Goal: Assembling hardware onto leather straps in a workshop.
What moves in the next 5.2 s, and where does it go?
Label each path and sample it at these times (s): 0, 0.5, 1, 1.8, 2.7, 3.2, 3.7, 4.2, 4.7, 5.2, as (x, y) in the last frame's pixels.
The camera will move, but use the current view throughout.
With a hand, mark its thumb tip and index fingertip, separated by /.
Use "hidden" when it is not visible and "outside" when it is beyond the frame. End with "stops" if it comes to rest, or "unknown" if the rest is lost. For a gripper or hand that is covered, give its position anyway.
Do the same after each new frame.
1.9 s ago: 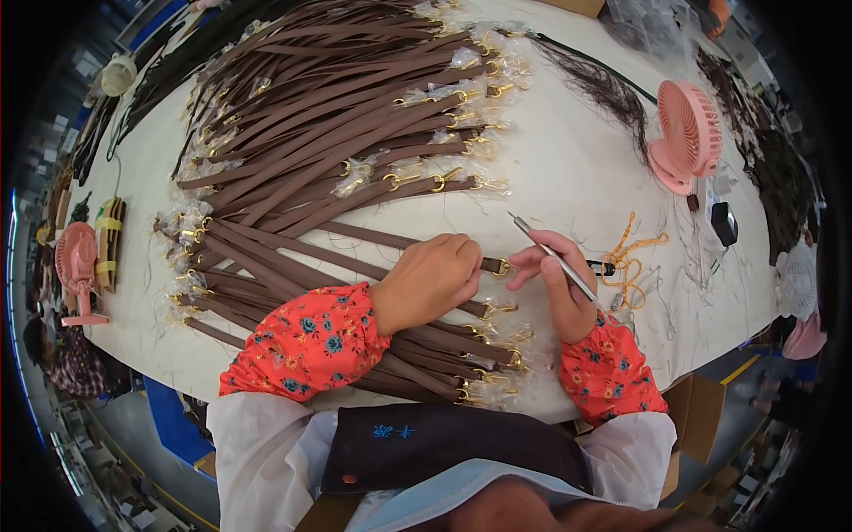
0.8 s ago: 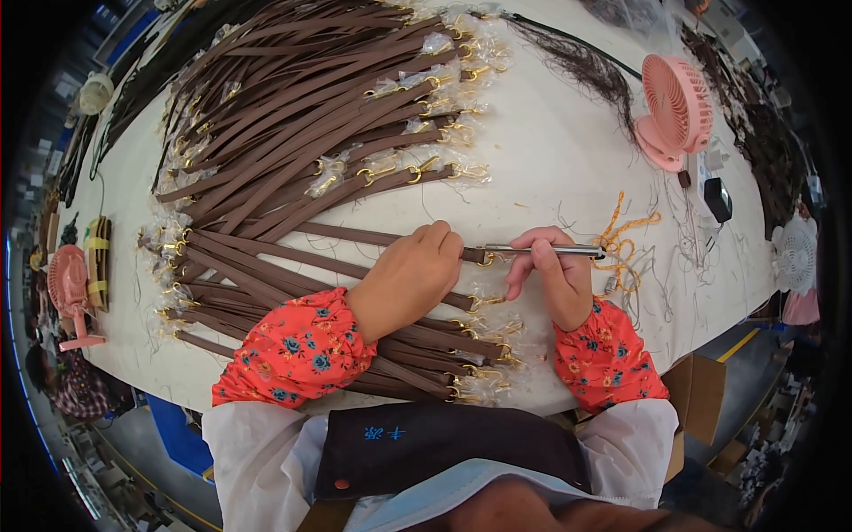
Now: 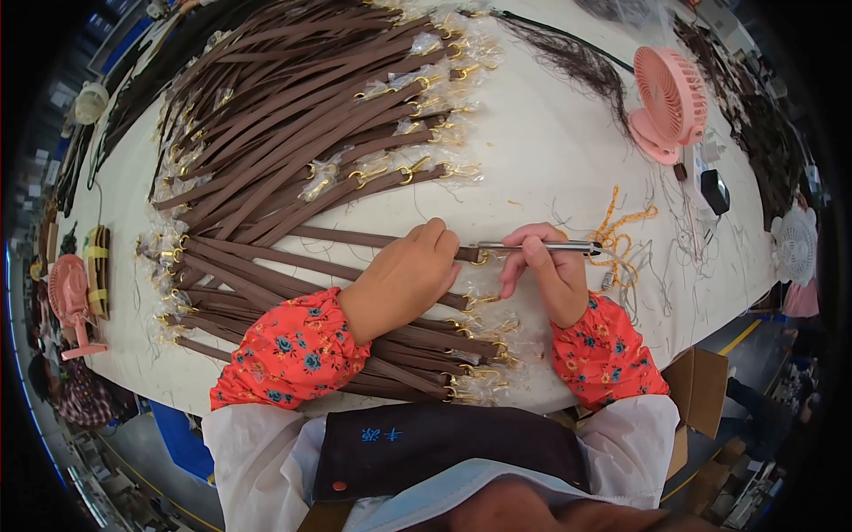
silver corded thread-burning pen: (538, 245) (534, 249) (530, 250) (531, 250) (532, 251) (527, 252) (528, 252) (531, 256) (533, 260) (513, 252)

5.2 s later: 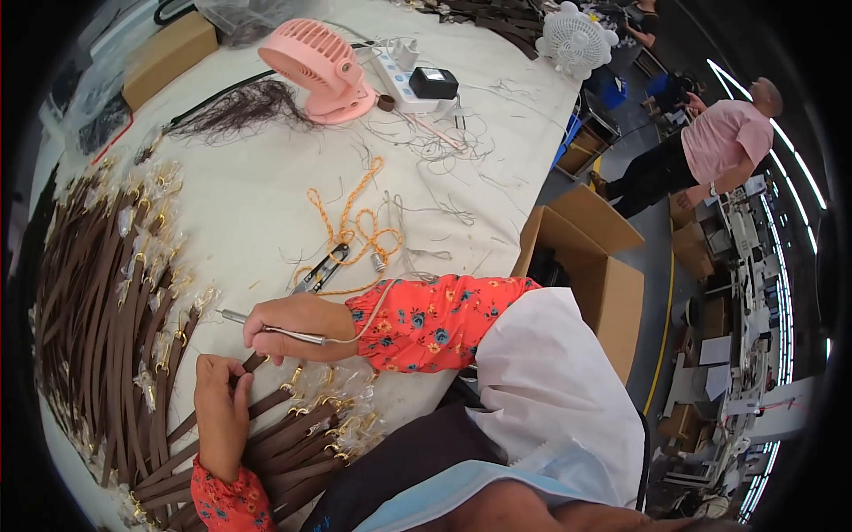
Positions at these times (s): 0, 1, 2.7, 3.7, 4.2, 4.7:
silver corded thread-burning pen: (273, 329) (282, 324) hidden (287, 315) stops
right hand: (260, 344)/(256, 345) (259, 336)/(245, 328) unknown

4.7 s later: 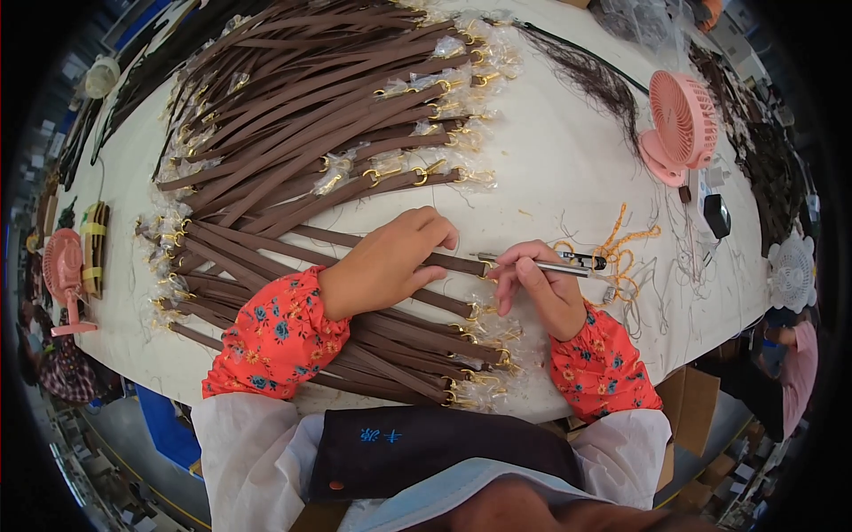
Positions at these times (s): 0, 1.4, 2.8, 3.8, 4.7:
right hand: (522, 263)/(499, 263) (511, 267)/(498, 251) (530, 254)/(506, 245) (530, 253)/(505, 251) unknown

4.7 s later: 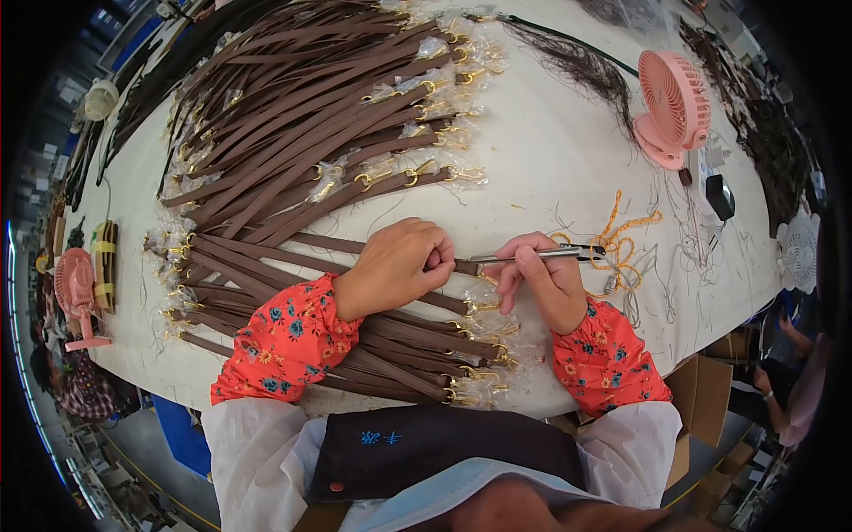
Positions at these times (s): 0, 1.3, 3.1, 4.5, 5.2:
silver corded thread-burning pen: hidden (527, 256) (522, 269) (511, 251) (493, 283)
brown leather strap with gold clasps: (350, 246) (349, 246) (344, 247) (338, 243) (338, 280)
left hand: (445, 266)/(438, 262) (442, 261)/(436, 252) (430, 243)/(422, 235) (418, 266)/(419, 249) (359, 225)/(361, 207)

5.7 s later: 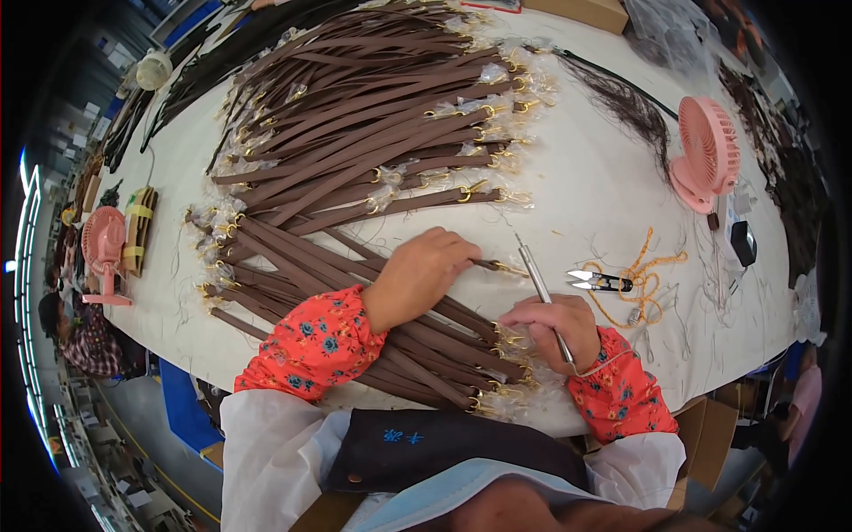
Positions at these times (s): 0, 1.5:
silver corded thread-burning pen: (545, 298) (570, 273)
left hand: (466, 264)/(470, 256) (486, 274)/(484, 267)
right hand: (525, 323)/(513, 316) (583, 261)/(554, 270)

